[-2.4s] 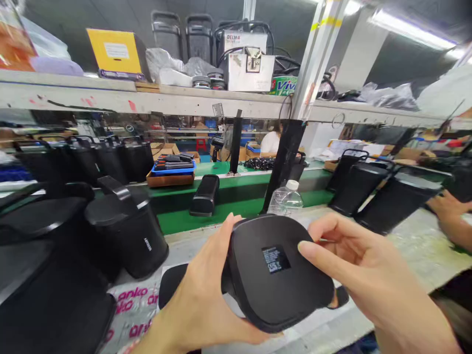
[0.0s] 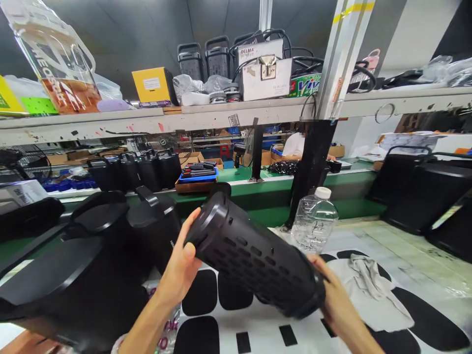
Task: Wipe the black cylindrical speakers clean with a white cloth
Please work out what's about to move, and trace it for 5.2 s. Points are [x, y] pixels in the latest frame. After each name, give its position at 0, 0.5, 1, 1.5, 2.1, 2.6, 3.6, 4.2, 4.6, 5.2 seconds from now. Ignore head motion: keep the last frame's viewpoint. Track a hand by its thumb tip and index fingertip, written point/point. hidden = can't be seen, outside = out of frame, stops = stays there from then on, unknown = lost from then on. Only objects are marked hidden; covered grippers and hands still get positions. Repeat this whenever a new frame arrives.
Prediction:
black cylindrical speaker with handle: [254, 256] [260, 274] [243, 269] [248, 268] [248, 271] [254, 287] [262, 286] [259, 285] [256, 285] [260, 286]
white cloth: [369, 290] [350, 277] [284, 249] [222, 301] [278, 246] [297, 254] [216, 304] [261, 265] [309, 260] [207, 278]
left hand: [195, 239]/[200, 213] [226, 302]/[211, 244] [208, 261]/[208, 249] [207, 255]/[212, 251] [207, 256]/[218, 266] [219, 322]/[209, 251] [217, 315]/[214, 255] stops
right hand: [303, 272]/[296, 263] [340, 282]/[337, 267] [293, 259]/[292, 247] [241, 323]/[220, 313] [277, 259]/[275, 245] [290, 259]/[293, 245] [233, 323]/[214, 302] [266, 278]/[258, 258] [305, 268]/[299, 257] [223, 299]/[211, 277]

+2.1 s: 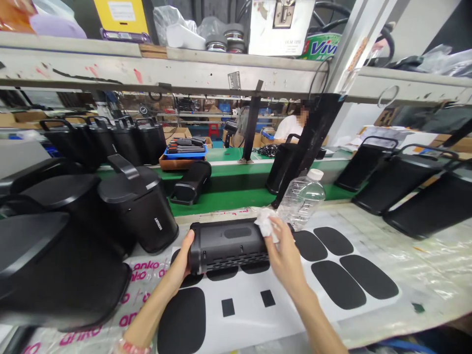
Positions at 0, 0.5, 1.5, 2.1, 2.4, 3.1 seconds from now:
black cylindrical speaker with handle: [235, 246] [241, 260] [248, 259] [245, 258] [243, 258] [247, 259]
white cloth: [267, 223] [279, 229] [197, 297] [248, 244] [289, 238] [143, 260]
left hand: [194, 233]/[205, 241] [206, 292]/[197, 229] [204, 286]/[202, 231] stops
right hand: [265, 235]/[264, 222] [277, 234]/[280, 222] [220, 293]/[202, 276] [253, 252]/[246, 234] [292, 243]/[285, 233] [211, 273]/[199, 253]

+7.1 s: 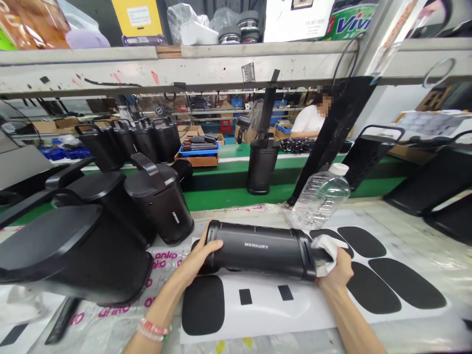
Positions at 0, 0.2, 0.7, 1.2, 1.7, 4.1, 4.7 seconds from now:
black cylindrical speaker with handle: [260, 252] [261, 263] [253, 284] [266, 278] [258, 281] [256, 268] [266, 270]
white cloth: [327, 253] [334, 260] [295, 253] [239, 275] [344, 259] [312, 264] hidden
left hand: [218, 236]/[214, 220] [219, 286]/[206, 235] [222, 316]/[200, 251] [218, 302]/[199, 253] [220, 308]/[198, 249] [203, 250]/[208, 232] [233, 254]/[228, 230]
right hand: [329, 232]/[323, 244] [327, 244]/[326, 260] [287, 265]/[282, 269] [207, 325]/[204, 287] [348, 244]/[353, 272] [315, 262]/[309, 265] unknown

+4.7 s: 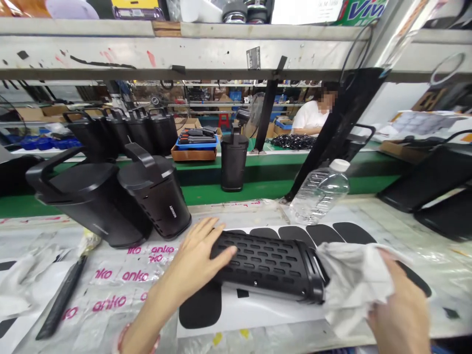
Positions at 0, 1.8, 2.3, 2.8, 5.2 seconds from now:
black cylindrical speaker with handle: [265, 265] [243, 255] [287, 281] [309, 288] [305, 227]
white cloth: hidden [292, 217] hidden hidden [391, 219]
left hand: [232, 250]/[228, 226] [246, 262]/[209, 194] [266, 323]/[233, 225] [277, 303]/[256, 243] [214, 222]/[218, 211]

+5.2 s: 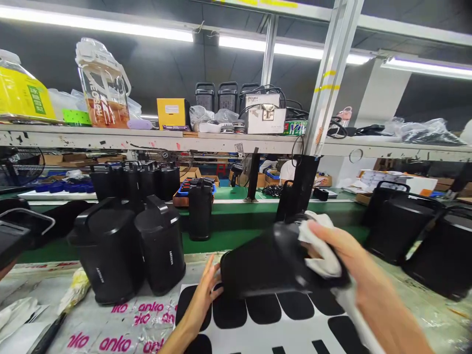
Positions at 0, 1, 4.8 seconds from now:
black cylindrical speaker with handle: [273, 262] [208, 216] [208, 216]
black cylindrical speaker with handle: [446, 254] [446, 254] [233, 271]
white cloth: [324, 256] [250, 258] [277, 252]
left hand: [208, 268]/[212, 258] [213, 283]/[217, 279] [188, 259]/[202, 262]
right hand: [303, 223]/[300, 232] [253, 234]/[253, 242] [275, 246]/[273, 243]

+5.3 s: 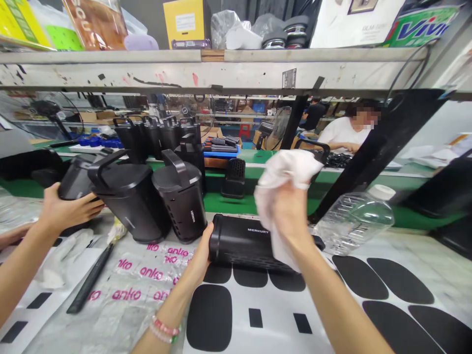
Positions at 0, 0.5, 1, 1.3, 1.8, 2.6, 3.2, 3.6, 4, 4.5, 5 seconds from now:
black cylindrical speaker with handle: [258, 244] [263, 250] [262, 247] [262, 246] [256, 247] [256, 238] [253, 235] [255, 233] [256, 234] [258, 231] [258, 236]
white cloth: [284, 192] [262, 241] [339, 331] [308, 310] [298, 247] [320, 276] [307, 224] [355, 221] [366, 181] [391, 225] [421, 276]
clear plastic bottle with white cap: [354, 221] [354, 221] [354, 221] [354, 221] [354, 221] [354, 221] [354, 221] [354, 221] [347, 223] [372, 222] [397, 221]
left hand: [214, 222]/[225, 224] [211, 227]/[218, 224] [214, 224]/[223, 226] [213, 224]/[222, 226] [213, 225]/[218, 227] [220, 222]/[224, 234] [220, 217]/[223, 231] [221, 214]/[221, 226] [220, 213]/[222, 227] [222, 210]/[221, 224] [229, 222]/[224, 209]
right hand: [280, 176]/[271, 165] [221, 245]/[212, 228] [348, 320]/[333, 285] [301, 336]/[293, 289] [286, 251]/[275, 232] [337, 261]/[327, 270] [279, 228]/[270, 218] [397, 205]/[381, 205] [364, 189]/[363, 180] unknown

